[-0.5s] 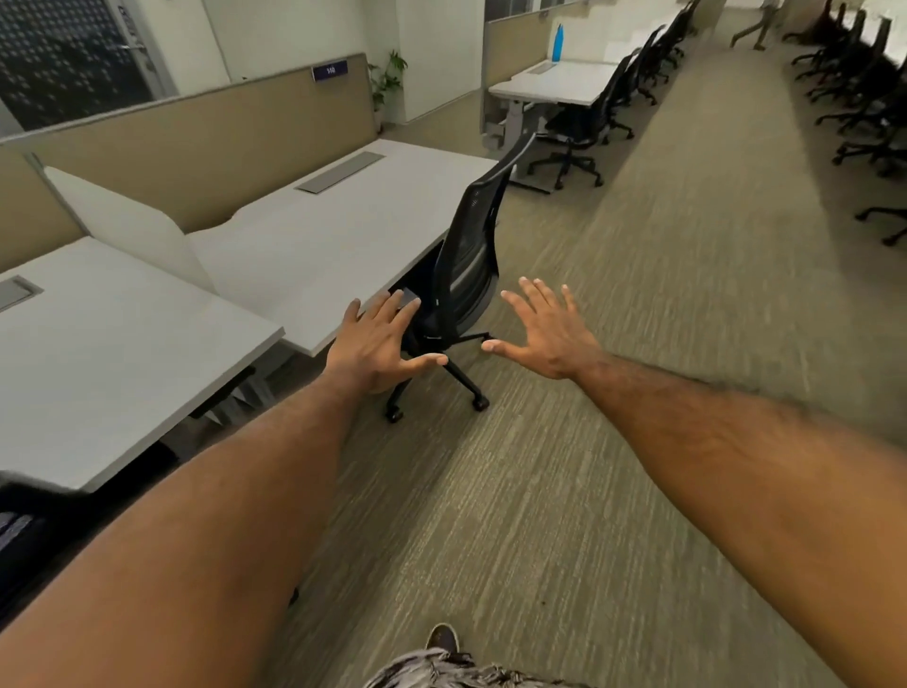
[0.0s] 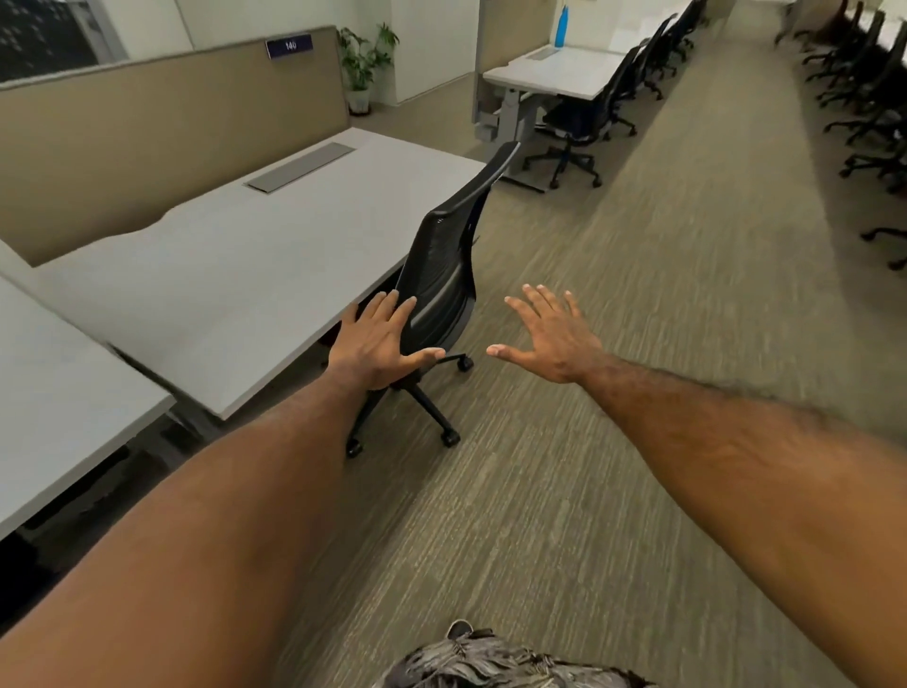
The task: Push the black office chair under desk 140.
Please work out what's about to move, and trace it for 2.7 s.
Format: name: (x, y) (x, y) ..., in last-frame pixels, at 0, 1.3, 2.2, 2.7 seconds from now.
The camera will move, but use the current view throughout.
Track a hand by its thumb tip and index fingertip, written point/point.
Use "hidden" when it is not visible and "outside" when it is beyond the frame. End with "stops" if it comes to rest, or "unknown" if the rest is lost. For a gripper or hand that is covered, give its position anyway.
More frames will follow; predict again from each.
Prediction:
black office chair: (437, 295) (435, 295) (417, 291) (408, 288)
left hand: (443, 343)/(412, 291) (492, 185)/(450, 189) (470, 162)/(440, 189) (450, 166)/(421, 182)
right hand: (493, 341)/(512, 291) (483, 158)/(475, 146) (466, 155)/(463, 171) (456, 152)/(454, 171)

